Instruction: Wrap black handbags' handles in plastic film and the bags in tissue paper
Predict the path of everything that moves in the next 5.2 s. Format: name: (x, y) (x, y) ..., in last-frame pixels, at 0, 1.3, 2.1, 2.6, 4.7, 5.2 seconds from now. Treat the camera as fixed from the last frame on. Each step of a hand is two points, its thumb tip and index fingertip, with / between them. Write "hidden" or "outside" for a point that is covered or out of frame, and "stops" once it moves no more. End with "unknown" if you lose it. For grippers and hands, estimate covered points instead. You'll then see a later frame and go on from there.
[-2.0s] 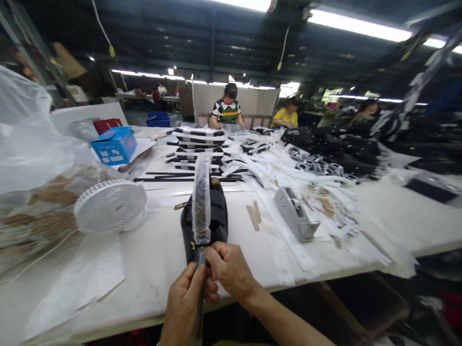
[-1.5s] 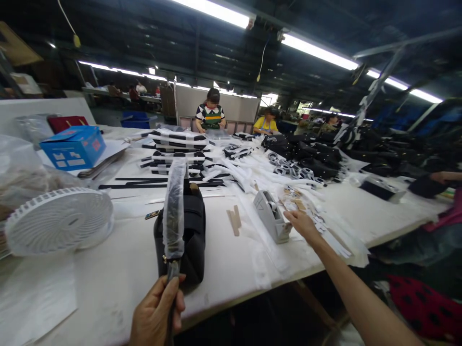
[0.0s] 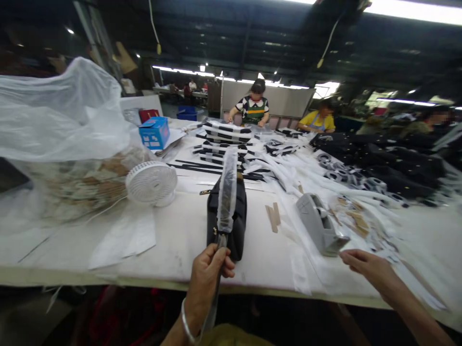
left hand: (228, 247)/(229, 255) (222, 255)/(228, 267) (226, 252)/(233, 269) (224, 263)/(226, 271) unknown
right hand: (339, 250)/(341, 256) (224, 248)/(230, 250) (217, 250)/(206, 255) (222, 262)/(228, 262) (351, 229)/(344, 228) (341, 228)/(337, 230)

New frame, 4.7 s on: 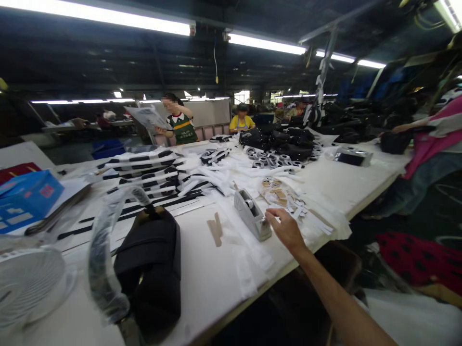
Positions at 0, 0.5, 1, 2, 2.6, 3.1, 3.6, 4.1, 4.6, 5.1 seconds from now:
right hand: (265, 214)/(264, 214) (263, 216)/(263, 218) (266, 203)/(264, 205) (270, 214)/(267, 212) (270, 214)/(267, 212) (270, 214)/(267, 212) (270, 214)/(268, 212) (271, 213)/(269, 211) (266, 207)/(266, 208) (266, 213)/(269, 212)

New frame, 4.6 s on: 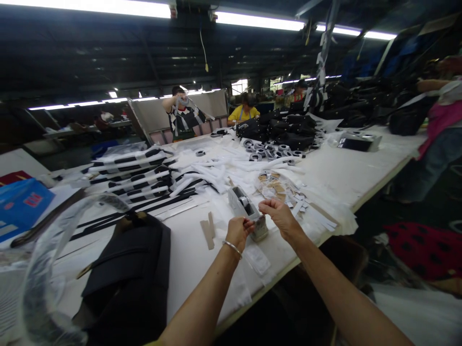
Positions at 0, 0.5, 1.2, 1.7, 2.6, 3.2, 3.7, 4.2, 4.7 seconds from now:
left hand: (245, 210)/(247, 212) (239, 213)/(242, 220) (275, 280)/(279, 288) (256, 219)/(253, 217) (262, 218)/(256, 217) (259, 216)/(255, 216) (220, 219)/(228, 227) (180, 268)/(192, 284) outside
right hand: (258, 206)/(260, 207) (259, 213)/(263, 211) (261, 217)/(267, 216) (266, 213)/(269, 213) (265, 213)/(268, 213) (265, 214)/(268, 213) (264, 223)/(269, 224) (217, 307)/(222, 288) outside

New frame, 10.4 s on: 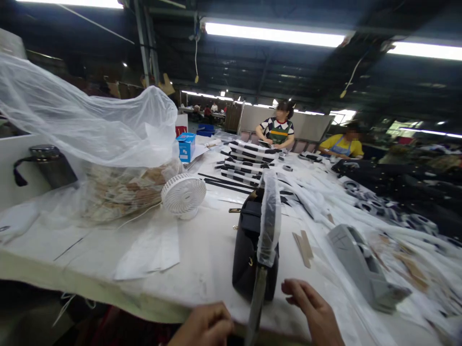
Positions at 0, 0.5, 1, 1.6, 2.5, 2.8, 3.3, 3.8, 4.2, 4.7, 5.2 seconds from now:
black handbag with plastic-wrapped handle: (256, 246) (267, 254) (265, 269) (262, 261) (254, 254) (252, 253) (252, 257) (253, 256) (250, 251) (261, 259) (267, 265)
left hand: (229, 302)/(231, 309) (269, 288)/(267, 257) (297, 305)/(280, 280) (242, 275)/(245, 251) (233, 269)/(235, 263) (240, 272)/(251, 267) (238, 273)/(249, 268) (241, 275)/(249, 268) (251, 272)/(254, 258) (257, 248)/(260, 256) (265, 267)/(263, 273)
right hand: (290, 283)/(282, 286) (291, 255)/(276, 250) (314, 248)/(310, 253) (290, 294)/(277, 269) (266, 273)/(256, 268) (265, 261)/(259, 259) (256, 256)/(257, 258) (251, 231)/(255, 240) (242, 210)/(241, 209) (259, 248)/(251, 242) (266, 262)/(257, 257)

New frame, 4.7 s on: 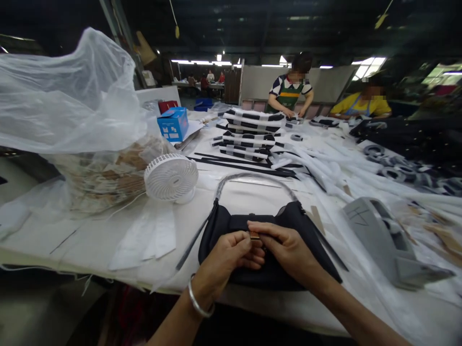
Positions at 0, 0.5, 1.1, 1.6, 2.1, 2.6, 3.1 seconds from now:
black handbag with plastic-wrapped handle: (261, 248) (268, 256) (268, 256) (268, 255) (269, 252) (254, 236) (252, 232)
left hand: (256, 238)/(261, 244) (265, 260)/(264, 264) (265, 266)/(261, 263) (263, 267)/(258, 264) (258, 249)/(256, 260) (226, 265)/(240, 238) (220, 249)/(245, 234)
right hand: (259, 235)/(249, 228) (267, 252)/(256, 247) (265, 245)/(255, 238) (265, 245)/(255, 237) (265, 241)/(254, 228) (284, 269)/(269, 237) (277, 254)/(264, 237)

